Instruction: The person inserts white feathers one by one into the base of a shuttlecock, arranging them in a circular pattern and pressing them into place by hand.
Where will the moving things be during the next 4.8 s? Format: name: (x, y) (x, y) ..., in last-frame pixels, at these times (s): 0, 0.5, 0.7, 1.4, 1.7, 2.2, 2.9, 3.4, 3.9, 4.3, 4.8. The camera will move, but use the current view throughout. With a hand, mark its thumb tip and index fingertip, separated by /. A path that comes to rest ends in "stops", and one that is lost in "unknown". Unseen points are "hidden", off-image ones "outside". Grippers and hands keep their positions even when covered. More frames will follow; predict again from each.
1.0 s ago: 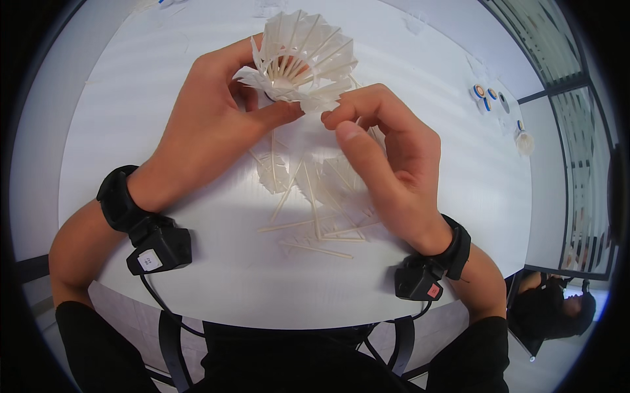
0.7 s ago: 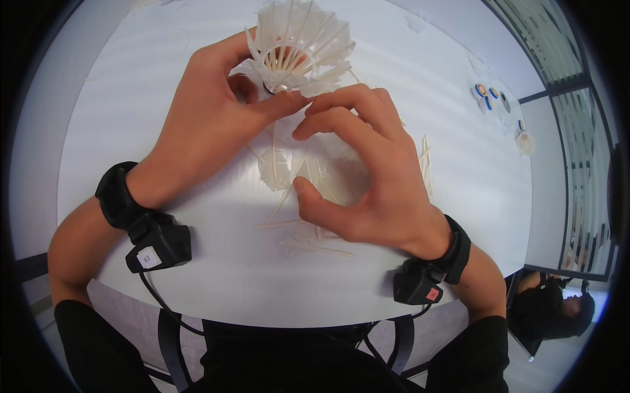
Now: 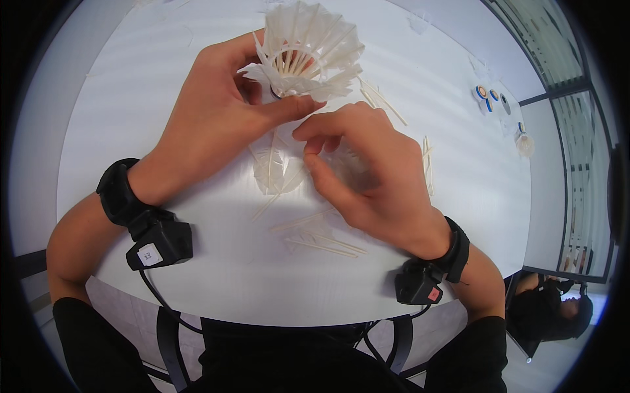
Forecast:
white feather shuttlecock: (303, 57) (297, 58) (287, 64) (260, 62) (275, 71) (285, 74) (288, 77) (287, 83) (282, 63) (277, 77) (277, 84)
single white feather: hidden (351, 114) (350, 114) (337, 108) (346, 100) (353, 97) (353, 101) (351, 101) (333, 107) (319, 125) (315, 115)
left hand: (312, 107)/(296, 82) (315, 103)/(296, 80) (305, 92)/(291, 70) (264, 75)/(274, 49) (266, 80)/(278, 43) (260, 90)/(278, 43) (271, 92)/(287, 48) (269, 100)/(293, 56) (260, 85)/(275, 37) (280, 98)/(294, 52) (279, 99)/(292, 47)
right hand: (320, 163)/(309, 143) (365, 113)/(374, 75) (374, 112)/(390, 76) (362, 119)/(373, 105) (370, 111)/(382, 103) (376, 109)/(392, 108) (376, 111)/(396, 122) (372, 110)/(394, 120) (349, 128)/(382, 133) (321, 165)/(336, 115) (338, 157)/(320, 132)

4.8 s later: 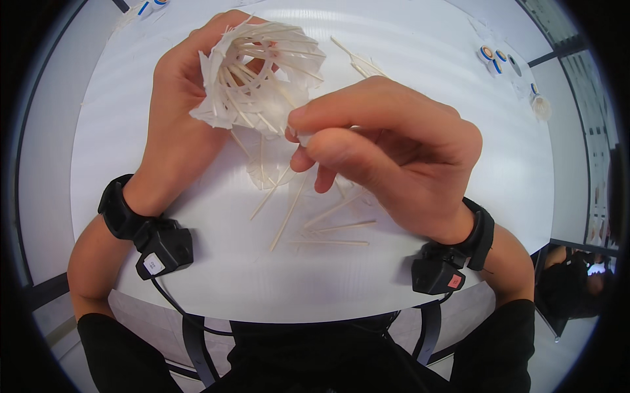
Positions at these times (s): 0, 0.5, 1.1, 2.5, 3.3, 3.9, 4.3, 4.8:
white feather shuttlecock: (258, 75) (264, 85) (265, 88) (257, 93) (271, 97) (252, 92) (270, 122) (245, 107)
single white feather: (287, 100) (296, 97) (298, 114) (288, 119) (298, 106) (289, 106) (290, 121) (282, 111)
left hand: (263, 90)/(266, 34) (279, 102)/(281, 45) (283, 107)/(285, 56) (270, 103)/(282, 61) (282, 106)/(276, 77) (269, 97)/(270, 53) (279, 113)/(280, 82) (264, 108)/(273, 70)
right hand: (321, 142)/(298, 117) (331, 120)/(320, 90) (324, 116)/(331, 100) (311, 126)/(316, 129) (314, 118)/(318, 126) (317, 127)/(318, 142) (303, 129)/(302, 145) (309, 134)/(315, 159)

